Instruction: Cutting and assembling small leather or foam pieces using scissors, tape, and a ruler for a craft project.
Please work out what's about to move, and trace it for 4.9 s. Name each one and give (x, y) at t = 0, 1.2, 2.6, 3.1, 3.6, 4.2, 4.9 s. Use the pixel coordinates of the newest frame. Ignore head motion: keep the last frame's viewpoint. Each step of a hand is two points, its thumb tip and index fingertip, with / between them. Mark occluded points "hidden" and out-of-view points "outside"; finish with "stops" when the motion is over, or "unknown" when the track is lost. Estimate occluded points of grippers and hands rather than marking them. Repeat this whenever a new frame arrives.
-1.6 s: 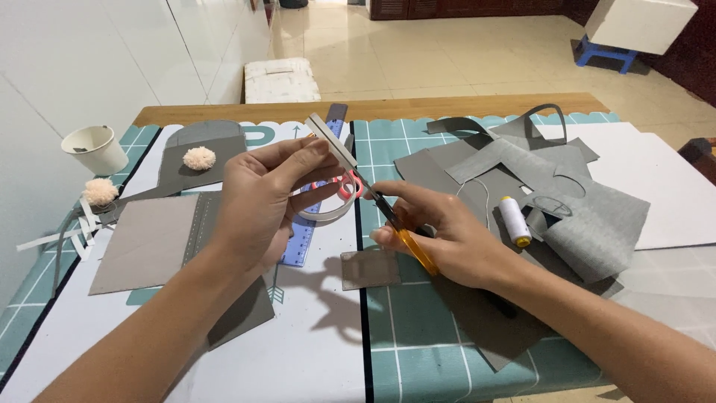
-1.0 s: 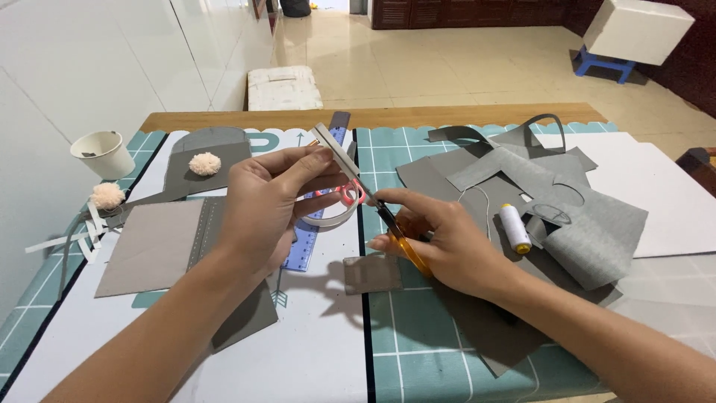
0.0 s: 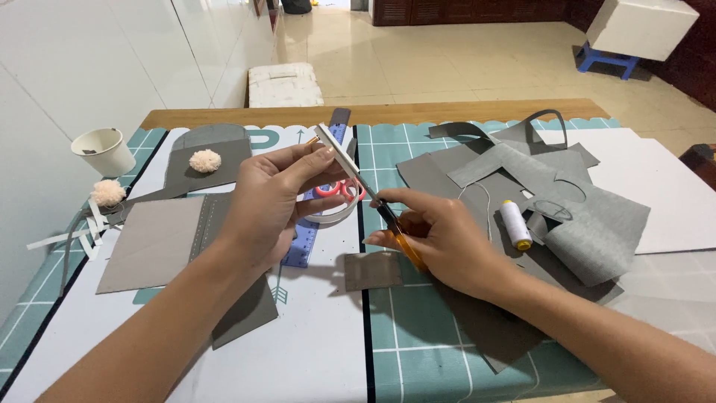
orange-handled scissors: (392, 223) (409, 205) (428, 210) stops
narrow white tape strip: (340, 150) (345, 176) (373, 244) (368, 249) stops
narrow white tape strip: (335, 153) (318, 117) (343, 187) (332, 193) stops
left hand: (330, 151)/(339, 153) (326, 171)/(314, 126) (354, 236)/(342, 202) (350, 253)/(335, 203) (352, 257)/(336, 207) (350, 249)/(332, 208) (339, 254)/(326, 210)
right hand: (372, 241)/(367, 203) (425, 209)/(399, 186) (431, 205)/(431, 196) (405, 233)/(398, 238) (406, 226)/(400, 230) (440, 248)/(389, 257) (443, 250)/(391, 258)

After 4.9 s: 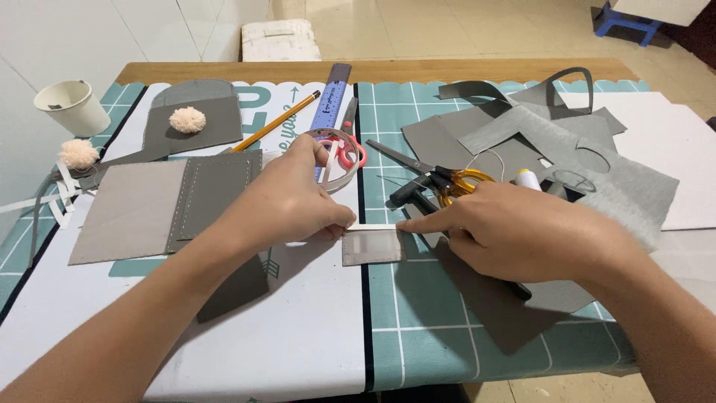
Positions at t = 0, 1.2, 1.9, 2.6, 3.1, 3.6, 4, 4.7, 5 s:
small gray leather piece with clear window: (373, 246) (373, 246) (373, 246) (373, 246) (373, 246) (377, 248) (383, 246) (390, 227) (395, 242)
narrow white tape strip: (373, 226) (374, 227) (376, 228) (378, 229) (390, 228) (385, 229) (383, 229) (384, 221) hidden
narrow white tape strip: (330, 160) (343, 165) hidden hidden hidden hidden (364, 181) (377, 143) (388, 149)
left hand: (340, 225)/(325, 176) (329, 211)/(327, 183) (399, 208)/(345, 136) (361, 235)/(330, 149) (393, 233)/(341, 166) (380, 237)/(348, 161) (360, 263)/(369, 193) (376, 214)/(370, 162) (358, 223)/(382, 168)
right hand: (456, 223)/(396, 230) (455, 226)/(399, 232) (446, 227)/(401, 234) (442, 226)/(401, 230) (432, 217)/(398, 220) (403, 243)/(397, 241) (393, 244)/(394, 224) (397, 204)/(387, 209) (397, 231)/(375, 202)

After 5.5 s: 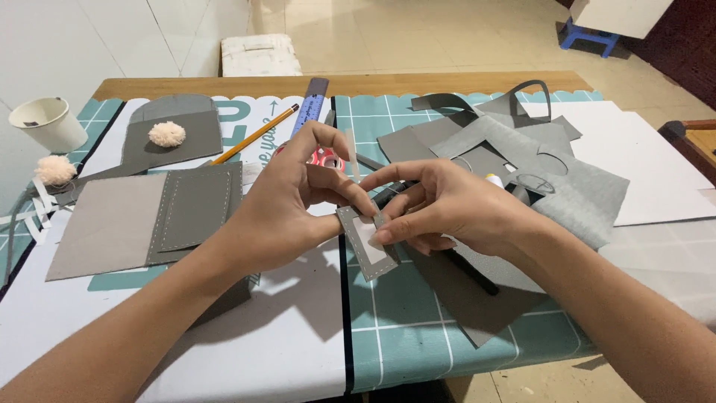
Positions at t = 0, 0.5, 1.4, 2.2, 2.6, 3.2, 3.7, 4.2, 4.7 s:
small gray leather piece with clear window: (368, 242) (368, 242) (368, 238) (382, 200) (376, 172) (372, 156) (372, 157) (375, 157) (379, 162)
narrow white tape strip: hidden hidden hidden (377, 183) (381, 167) (387, 145) (387, 149) (390, 149) (394, 156)
narrow white tape strip: (352, 154) (349, 155) (346, 151) (336, 113) (339, 130) (363, 166) stops
left hand: (341, 227)/(350, 168) (342, 228)/(346, 175) (348, 225)/(347, 168) (360, 202)/(341, 132) (335, 148)/(340, 145) (357, 175)/(363, 176) (353, 170)/(360, 167) (354, 172)/(358, 166) (357, 176)/(358, 171)
right hand: (377, 238)/(353, 196) (376, 240)/(356, 203) (374, 235)/(372, 201) (384, 169)/(359, 190) (391, 164)/(366, 169) (385, 171)/(365, 170) (382, 178)/(361, 171) (375, 192)/(358, 167) (375, 200)/(359, 172)

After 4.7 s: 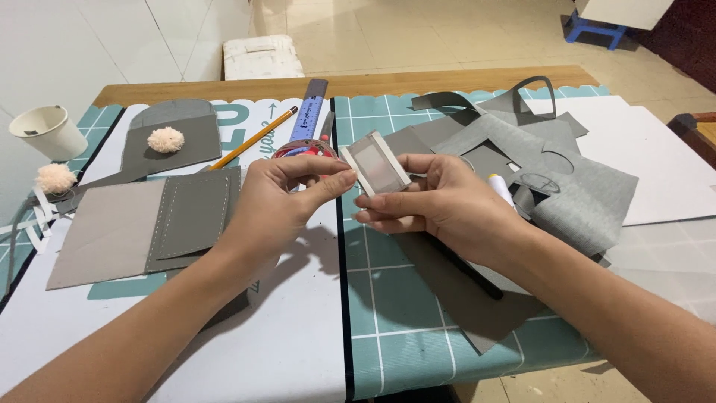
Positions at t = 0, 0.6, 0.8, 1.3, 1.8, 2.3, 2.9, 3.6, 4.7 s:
small gray leather piece with clear window: (376, 165) (376, 162) (374, 160) (375, 165) (375, 162) (373, 172) (375, 172) (369, 176) (360, 164)
narrow white tape strip: (358, 171) (357, 175) (355, 172) (355, 178) (359, 173) (354, 183) (358, 186) (357, 194) hidden
left hand: (353, 179)/(355, 174) (299, 130)/(306, 133) (356, 178)/(365, 174) (338, 158)/(339, 176) (366, 204)/(338, 144) (355, 184)/(328, 140) (342, 166)/(343, 131) (351, 171)/(351, 173) (343, 179)/(349, 176)
right hand: (372, 204)/(356, 175) (371, 204)/(361, 175) (374, 202)/(376, 173) (373, 202)/(397, 180) (377, 200)/(397, 176) (373, 212)/(373, 182) (373, 208)/(375, 187) (362, 215)/(350, 192) (388, 165)/(382, 166)

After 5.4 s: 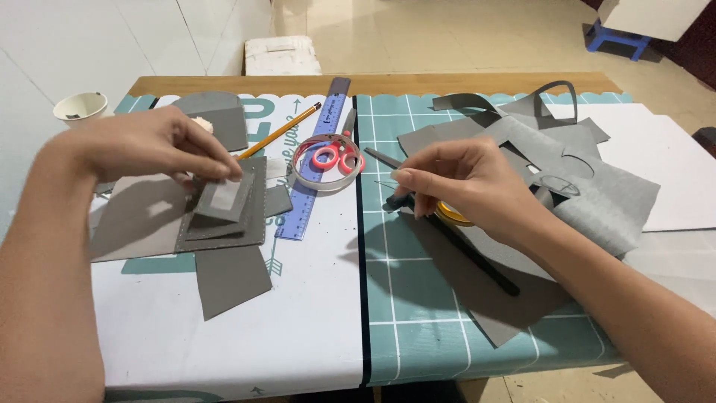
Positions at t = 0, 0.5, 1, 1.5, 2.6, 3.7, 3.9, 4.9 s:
small gray leather piece with clear window: (224, 198) (219, 198) (219, 198) (219, 198) (229, 202) (213, 200) (223, 199) (346, 203)
left hand: (229, 178)/(240, 185) (231, 191)/(229, 180) (232, 190)/(227, 182) (231, 189)/(227, 182) (211, 166)/(289, 171) (220, 175)/(239, 180) (229, 179)/(239, 182) (331, 198)/(348, 190)
right hand: (398, 178)/(395, 185) (395, 186)/(391, 190) (396, 187)/(391, 195) (393, 189)/(390, 197) (394, 185)/(389, 197) (392, 187)/(387, 197) (394, 187)/(389, 197) (402, 175)/(395, 182)

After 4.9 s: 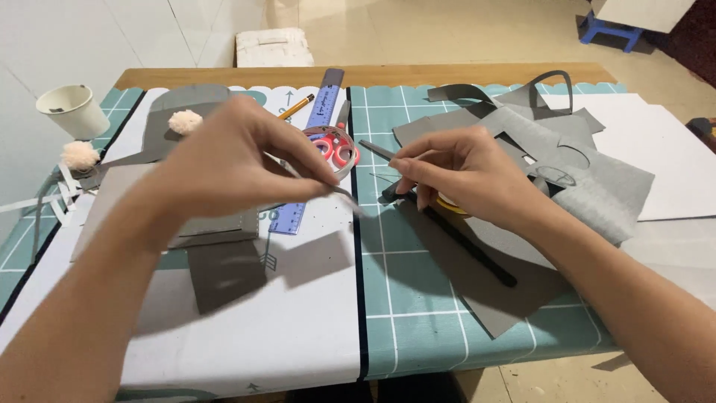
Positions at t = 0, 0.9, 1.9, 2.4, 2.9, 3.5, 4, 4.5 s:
small gray leather piece with clear window: (341, 196) (213, 198) (216, 198) (303, 185) (350, 250) (344, 270) stops
thin roll of double-sided tape: (324, 154) (324, 154) (324, 154) (324, 154) (324, 154) (324, 154) (365, 169) (372, 166)
left hand: (326, 191)/(343, 183) (219, 177)/(225, 180) (220, 178)/(220, 183) (290, 163)/(298, 156) (322, 255)/(329, 256) (325, 180)/(322, 176) (362, 203)/(380, 186) (369, 198)/(374, 183)
right hand: (398, 167)/(391, 175) (395, 168)/(390, 177) (394, 171)/(389, 180) (357, 232)/(346, 197) (377, 240)/(358, 235) (398, 230)/(353, 232) (382, 208)/(380, 207) (384, 202)/(377, 198)

